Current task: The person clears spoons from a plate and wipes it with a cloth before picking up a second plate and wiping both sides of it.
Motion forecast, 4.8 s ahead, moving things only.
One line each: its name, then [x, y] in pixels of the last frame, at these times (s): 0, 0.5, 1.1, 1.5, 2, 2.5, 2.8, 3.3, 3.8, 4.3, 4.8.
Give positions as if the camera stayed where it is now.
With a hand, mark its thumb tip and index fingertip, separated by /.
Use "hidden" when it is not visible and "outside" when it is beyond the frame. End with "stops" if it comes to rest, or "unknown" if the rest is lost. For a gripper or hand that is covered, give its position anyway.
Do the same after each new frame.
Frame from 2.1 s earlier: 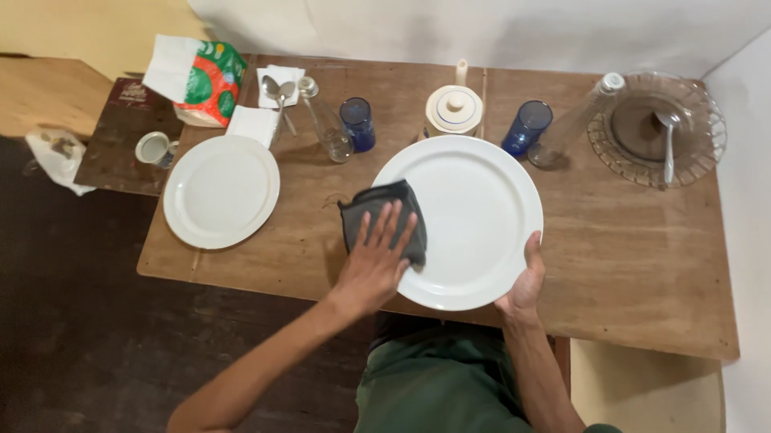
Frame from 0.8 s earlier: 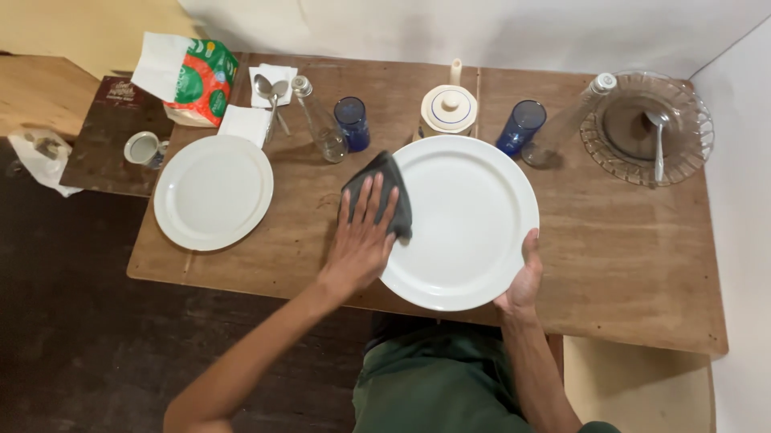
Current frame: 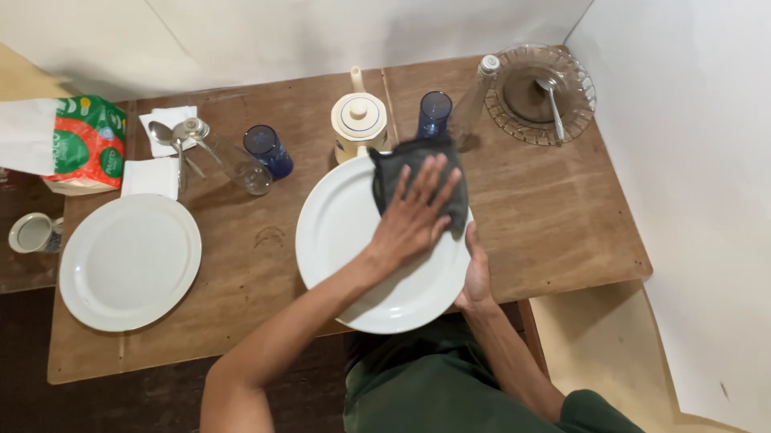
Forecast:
large white plate: [383, 243] [418, 219] [389, 245] [380, 253] [407, 218] [386, 245] [375, 252] [415, 215] [388, 225] [382, 264] [407, 215]
dark gray cloth: [420, 186] [335, 223] [377, 176] [390, 180] [331, 234] [382, 175] [409, 186] [334, 229] [311, 222] [365, 202] [321, 223]
left hand: [451, 223]/[455, 171] [340, 216]/[313, 194] [386, 180]/[383, 147] [406, 190]/[406, 159] [334, 222]/[313, 210] [390, 179]/[390, 150] [424, 202]/[429, 173] [343, 216]/[322, 201] [319, 212]/[306, 197] [375, 208]/[382, 184] [328, 218]/[322, 206]
right hand: [474, 225]/[447, 205] [503, 211]/[461, 190] [470, 219]/[441, 208] [460, 218]/[430, 211] [482, 208]/[450, 192] [462, 216]/[431, 210] [455, 218]/[428, 211] [494, 221]/[466, 198] [463, 221]/[443, 212] [432, 208]/[425, 218] [483, 206]/[461, 195]

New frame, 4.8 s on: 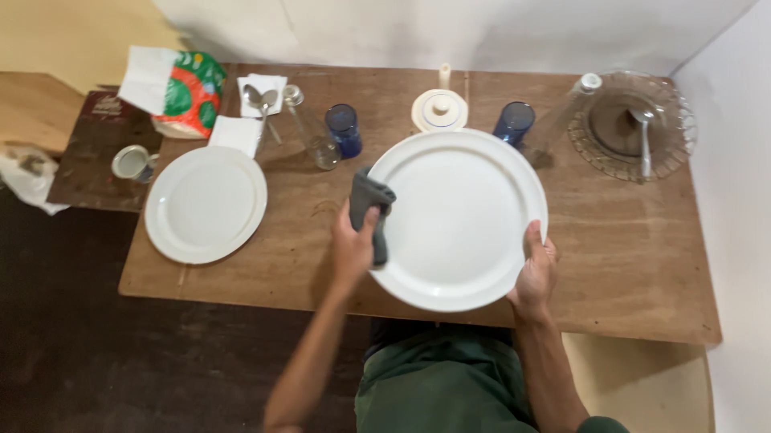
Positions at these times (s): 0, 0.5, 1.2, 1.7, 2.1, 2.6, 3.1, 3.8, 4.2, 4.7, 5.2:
large white plate: [455, 220] [449, 226] [442, 245] [460, 209] [437, 234] [412, 251] [449, 223] [425, 247] [441, 242] [452, 209] [433, 239]
dark gray cloth: [372, 213] [396, 175] [444, 171] [386, 236] [401, 175] [457, 192] [392, 176] [475, 191] [442, 174] [377, 240] [425, 170]
left hand: [380, 209]/[376, 198] [403, 174]/[388, 147] [449, 182]/[447, 153] [398, 223]/[383, 211] [409, 178]/[403, 146] [462, 207]/[471, 183] [404, 175]/[388, 154] [484, 211]/[495, 187] [453, 182]/[449, 150] [386, 226]/[374, 215] [437, 181]/[437, 150]
right hand: [536, 223]/[513, 209] [529, 225]/[506, 216] [524, 233]/[501, 224] [540, 223]/[518, 208] [519, 227]/[495, 218] [493, 228]/[474, 225] [530, 224]/[507, 207] [509, 228]/[489, 227] [518, 227]/[497, 220] [534, 221]/[509, 202] [513, 228]/[487, 221]

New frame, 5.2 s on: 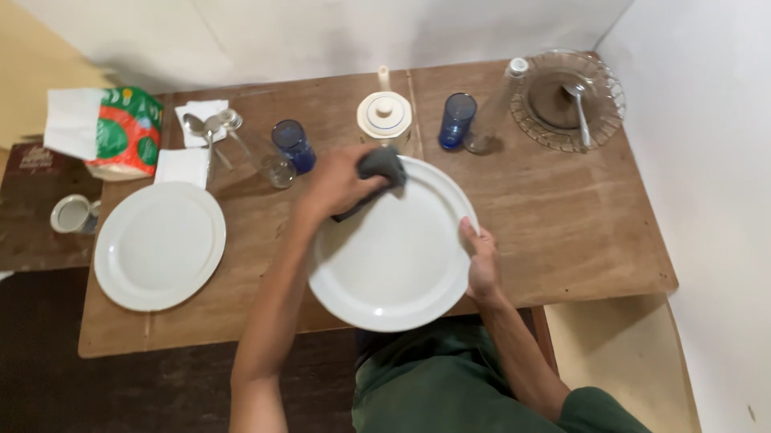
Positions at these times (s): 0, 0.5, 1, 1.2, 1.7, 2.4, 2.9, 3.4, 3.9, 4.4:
large white plate: [394, 243] [394, 249] [406, 211] [395, 212] [390, 279] [408, 204] [407, 221] [385, 234] [403, 227] [407, 213]
dark gray cloth: [373, 177] [399, 180] [336, 244] [322, 235] [358, 220] [341, 247] [362, 167] [414, 171] [352, 176] [335, 202]
left hand: [386, 185]/[382, 155] [415, 193]/[416, 161] [338, 227]/[331, 219] [326, 218]/[321, 216] [369, 221]/[376, 204] [345, 238]/[339, 229] [380, 161]/[354, 150] [482, 188]/[450, 172] [387, 148]/[363, 153] [334, 175]/[321, 182]
right hand: [467, 220]/[443, 216] [469, 222]/[448, 219] [482, 214]/[459, 200] [470, 219]/[452, 206] [437, 223]/[424, 228] [483, 207]/[460, 190] [482, 209]/[456, 202] [468, 212]/[447, 217] [482, 218]/[457, 209] [482, 215]/[459, 204]

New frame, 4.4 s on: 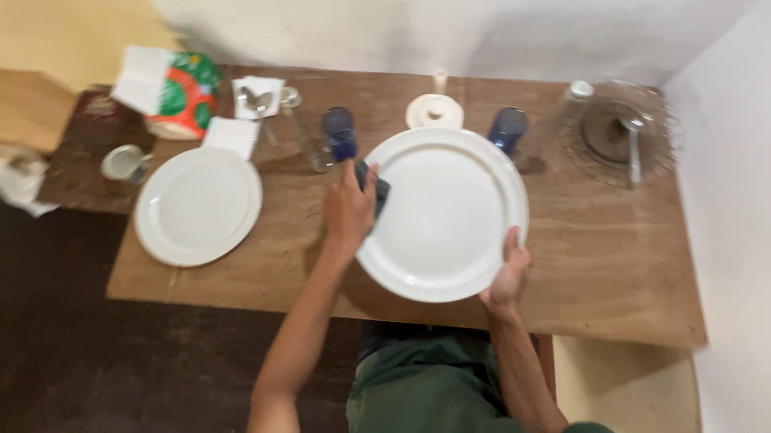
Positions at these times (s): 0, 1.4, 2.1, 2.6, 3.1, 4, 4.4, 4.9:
large white plate: [440, 214] [452, 212] [416, 231] [427, 227] [442, 216] [416, 248] [439, 234] [452, 201]
dark gray cloth: [371, 192] [375, 205] [449, 174] [400, 165] [371, 200] [457, 187] [410, 175] [384, 238]
left hand: [376, 166]/[361, 171] [379, 179]/[361, 179] [527, 191]/[498, 186] [450, 140]/[428, 142] [380, 191]/[369, 169] [463, 200]/[479, 180] [424, 174]/[424, 154] [384, 219]/[375, 211]
right hand: [517, 229]/[493, 214] [527, 232]/[504, 213] [502, 229]/[479, 221] [512, 228]/[484, 218] [524, 226]/[499, 209] [502, 229]/[478, 229] [523, 225]/[495, 217] [531, 232]/[515, 216]

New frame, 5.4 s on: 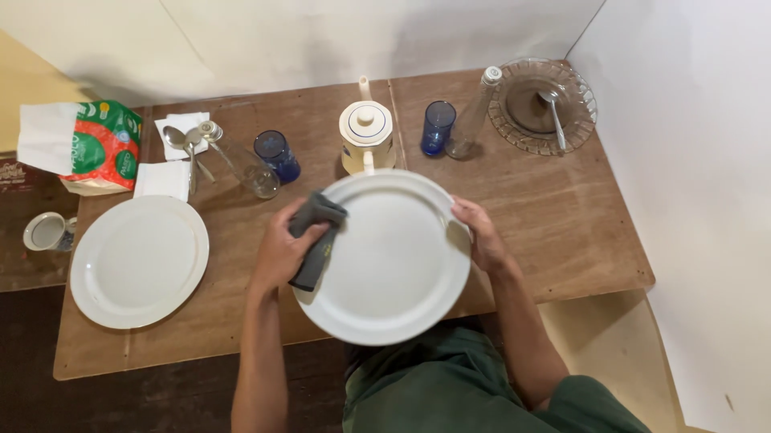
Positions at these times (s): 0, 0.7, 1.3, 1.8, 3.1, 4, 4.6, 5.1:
large white plate: [382, 257] [400, 224] [390, 234] [369, 260] [370, 247] [410, 217] [367, 248] [386, 231]
dark gray cloth: [317, 238] [320, 227] [336, 192] [393, 197] [389, 182] [333, 220] [404, 187] [328, 181]
left hand: [326, 226]/[321, 206] [326, 214]/[320, 206] [349, 189]/[333, 167] [406, 213]/[407, 191] [452, 194]/[422, 179] [338, 200]/[317, 196] [462, 195]/[441, 188] [358, 158]/[338, 159]
right hand: [455, 206]/[432, 201] [470, 200]/[449, 198] [465, 210]/[441, 211] [437, 221]/[423, 228] [448, 222]/[430, 227] [485, 214]/[460, 197] [448, 223]/[430, 219] [461, 214]/[438, 206]

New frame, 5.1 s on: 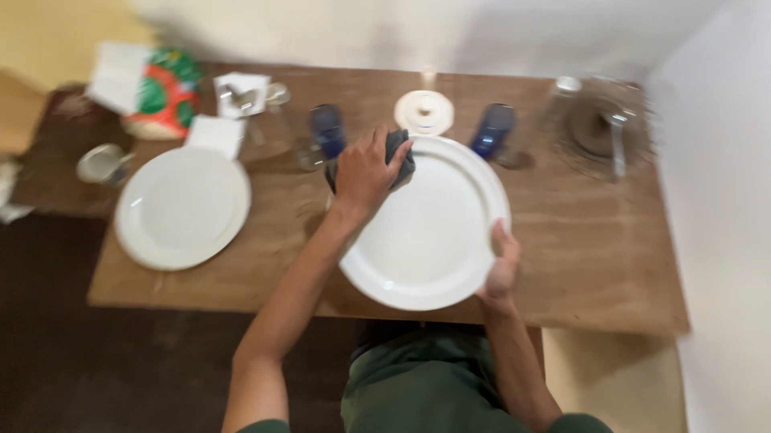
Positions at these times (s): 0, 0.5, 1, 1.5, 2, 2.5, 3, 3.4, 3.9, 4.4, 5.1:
large white plate: [420, 223] [437, 212] [403, 233] [418, 233] [439, 211] [417, 229] [435, 233] [444, 211] [445, 217] [425, 221] [429, 225]
dark gray cloth: [375, 161] [361, 200] [427, 173] [393, 171] [361, 213] [425, 159] [429, 160] [357, 200] [454, 226] [431, 230] [370, 229]
left hand: [410, 144]/[388, 142] [369, 183]/[353, 180] [491, 173]/[469, 165] [435, 158]/[420, 142] [365, 210]/[347, 197] [461, 169]/[468, 140] [456, 169]/[465, 141] [357, 196]/[350, 166] [470, 258]/[460, 193] [346, 239]/[357, 226] [348, 249]/[360, 230]
right hand: [501, 221]/[477, 208] [512, 225]/[489, 206] [488, 226]/[465, 221] [501, 228]/[475, 219] [512, 223]/[490, 205] [505, 223]/[477, 212] [521, 230]/[494, 217] [521, 216]/[496, 199] [529, 220]/[500, 203] [506, 219]/[481, 206] [369, 272]/[358, 220]

